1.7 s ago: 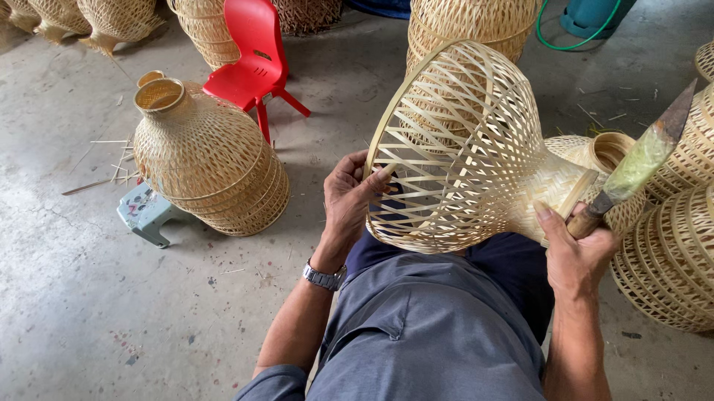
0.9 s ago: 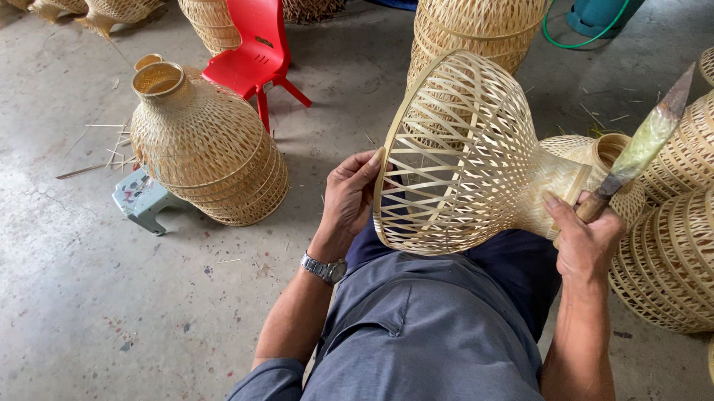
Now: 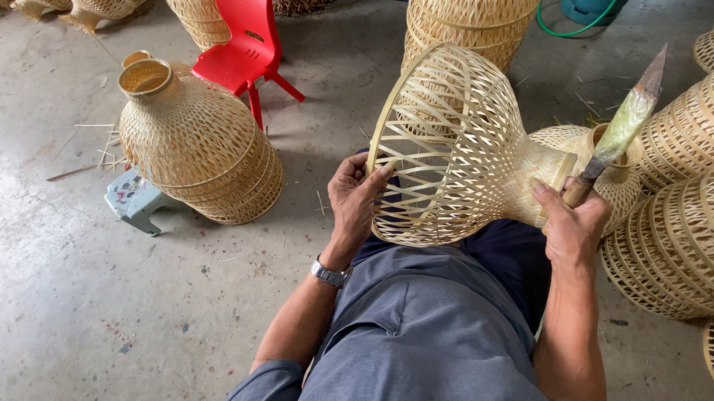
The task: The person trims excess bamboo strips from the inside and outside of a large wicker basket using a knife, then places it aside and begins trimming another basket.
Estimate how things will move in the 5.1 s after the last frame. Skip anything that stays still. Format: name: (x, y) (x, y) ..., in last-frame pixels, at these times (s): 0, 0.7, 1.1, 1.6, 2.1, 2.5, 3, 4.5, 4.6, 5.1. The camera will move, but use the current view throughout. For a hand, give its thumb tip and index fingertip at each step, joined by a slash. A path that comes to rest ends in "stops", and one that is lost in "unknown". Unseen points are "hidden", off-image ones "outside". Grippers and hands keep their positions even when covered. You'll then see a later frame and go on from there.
woven bamboo basket: (466, 150) (469, 148) (476, 142) (470, 147) (471, 145) (470, 139) (468, 135) (469, 134) (469, 134) (462, 138)
knife with wooden handle: (618, 134) (626, 132) (644, 146) (633, 144) (635, 148) (641, 156) (635, 165) (642, 170) (642, 169) (628, 172)
left hand: (387, 167)/(380, 153) (376, 170)/(380, 154) (372, 171)/(378, 154) (381, 168)/(376, 144) (366, 161)/(376, 143) (368, 169)/(379, 154) (363, 173)/(366, 152) (357, 164)/(363, 163) (355, 164)/(362, 165) (353, 161)/(356, 169)
right hand: (536, 185)/(544, 182) (540, 184)/(552, 194) (546, 190)/(555, 181) (540, 190)/(547, 189) (542, 191)/(549, 182) (539, 194)/(545, 198) (534, 193)/(538, 188) (537, 198)/(540, 197) (536, 197)/(539, 197) (530, 200)/(533, 194)

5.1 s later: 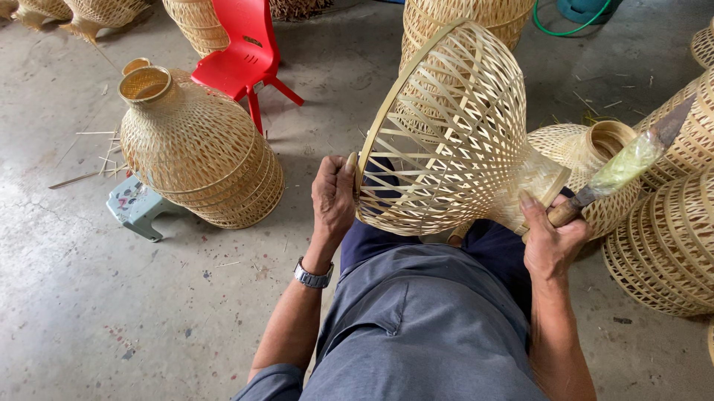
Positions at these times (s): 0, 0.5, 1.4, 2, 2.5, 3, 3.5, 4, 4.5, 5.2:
woven bamboo basket: (457, 138) (458, 143) (453, 143) (452, 144) (451, 145) (457, 141) (454, 141) (448, 140) (467, 118) (457, 133)
knife with wooden handle: (620, 169) (622, 163) (619, 164) (617, 166) (612, 163) (620, 162) (612, 167) (600, 175) (636, 173) (608, 179)
left hand: (350, 163)/(353, 171) (347, 161)/(354, 164) (344, 166)/(358, 162) (349, 167)/(357, 166) (366, 171)/(357, 148) (361, 161)/(361, 147) (374, 159)/(358, 145) (367, 156)/(358, 150) (365, 161)/(362, 153) (370, 136)/(370, 119)
right hand: (525, 198)/(529, 193) (525, 198)/(528, 196) (526, 200)/(528, 200) (522, 200)/(527, 197) (520, 197)/(522, 199) (526, 197)/(527, 199) (521, 198)/(524, 207) (513, 200)/(515, 202) (530, 196)/(532, 205) (520, 199)/(526, 217)

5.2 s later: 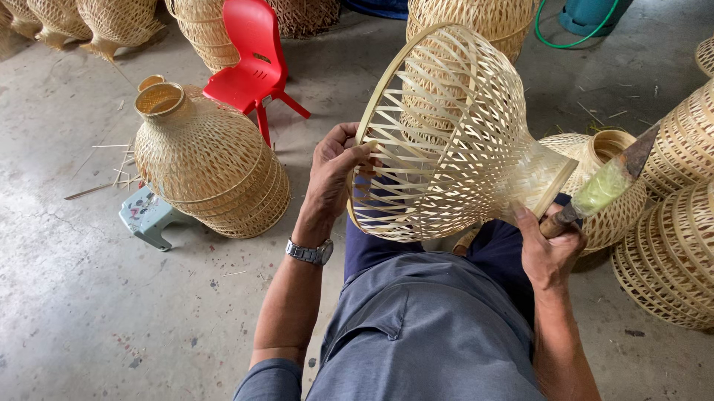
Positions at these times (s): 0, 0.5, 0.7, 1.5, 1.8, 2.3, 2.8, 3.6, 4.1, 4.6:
woven bamboo basket: (454, 141) (450, 145) (452, 147) (437, 133) (431, 121) (433, 117) (435, 136) (432, 146) stops
knife with wooden handle: (604, 186) (594, 186) (600, 183) (662, 185) (646, 216) (551, 190) (450, 175) (437, 181) (463, 164) (497, 193)
left hand: (369, 145)/(369, 128) (369, 151)/(365, 133) (370, 157)/(367, 137) (352, 144)/(367, 138) (341, 136)/(354, 130) (324, 126)/(339, 120) (333, 127)/(350, 126) (340, 136)/(358, 134) (347, 148)/(363, 136) (358, 156)/(366, 139)
right hand: (518, 206)/(524, 224) (516, 206)/(519, 216) (517, 206)/(519, 200) (576, 206)/(605, 191) (595, 207)/(589, 204) (525, 199)/(529, 166) (420, 192)/(436, 161) (409, 197)/(418, 165) (459, 174)/(457, 156) (436, 196)/(438, 137)

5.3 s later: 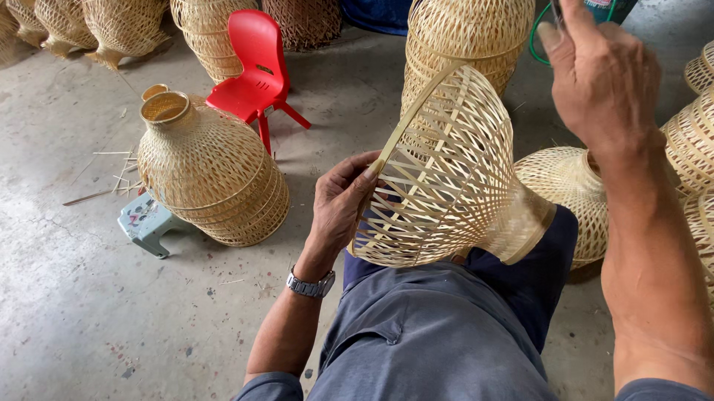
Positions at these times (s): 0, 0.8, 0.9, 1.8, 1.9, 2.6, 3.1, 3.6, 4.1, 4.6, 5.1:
woven bamboo basket: (448, 175) (449, 161) (446, 162) (445, 169) (443, 171) (455, 174) (410, 127) (425, 123) (443, 108) (444, 119) (426, 103)
knife with wooden handle: (561, 22) (522, 203) (510, 216) (493, 130) (490, 117) (571, 129) (573, 183) (532, 186) (563, 174) (567, 173) (549, 187)
left hand: (370, 171)/(379, 156) (374, 169)/(382, 153) (371, 168)/(381, 153) (362, 168)/(377, 154) (369, 172)/(380, 155) (404, 183)/(405, 168) (349, 161)/(352, 145) (331, 164)/(333, 145) (337, 159)/(341, 143) (336, 155)/(349, 147) (317, 147)/(330, 138)
right hand: (544, 35)/outside (417, 193)/(395, 160) (409, 215)/(381, 182) (504, 90)/(514, 44) (483, 113)/(492, 59) (436, 154)/(408, 123) (542, 102)/(559, 87) (505, 156)/(508, 151) (529, 151)/(535, 147) (533, 151)/(537, 146) (517, 152)/(537, 116)

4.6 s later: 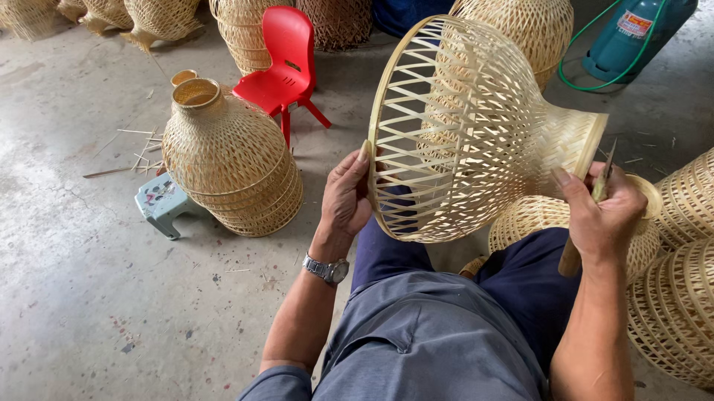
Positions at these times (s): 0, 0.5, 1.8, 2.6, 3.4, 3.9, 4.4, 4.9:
woven bamboo basket: (474, 131) (460, 114) (455, 143) (451, 149) (430, 147) (442, 163) (442, 164) (446, 171)
knife with wooden handle: (595, 200) (577, 213) (525, 223) (509, 219) (566, 212) (532, 192) (544, 191) (537, 194)
left hand: (360, 154)/(374, 149) (343, 145)/(358, 137) (384, 146)/(394, 143) (387, 149)/(397, 146) (383, 150)/(389, 144) (391, 159)/(395, 155) (387, 159)/(393, 156) (392, 163)/(396, 159)
right hand: (562, 174)/(567, 170) (547, 173)/(572, 139) (432, 194)/(412, 159) (420, 193)/(403, 159) (474, 161)/(480, 111) (429, 177)/(424, 118) (452, 162)/(438, 122) (436, 179)/(425, 123)

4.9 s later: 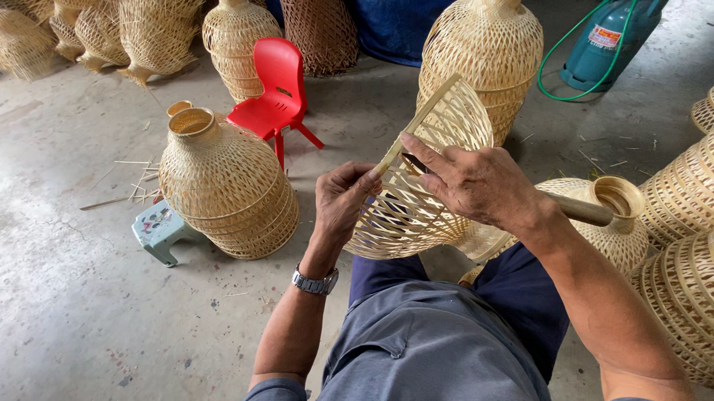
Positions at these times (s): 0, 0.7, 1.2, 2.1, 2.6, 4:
woven bamboo basket: (430, 178) (437, 180) (439, 166) (467, 129) (462, 133) (465, 136)
knife with wooden handle: (513, 195) (540, 104) (566, 251) (550, 226) (544, 238) (548, 242)
left hand: (377, 174)/(381, 170) (368, 175)/(374, 172) (360, 176)/(365, 172) (333, 158)/(361, 147) (356, 173)/(362, 167) (367, 170)/(370, 162)
right hand: (420, 187)/(404, 134) (535, 81)/(547, 45) (563, 170)/(552, 198) (526, 200)/(537, 202) (525, 199)/(532, 210) (526, 212)/(536, 214)

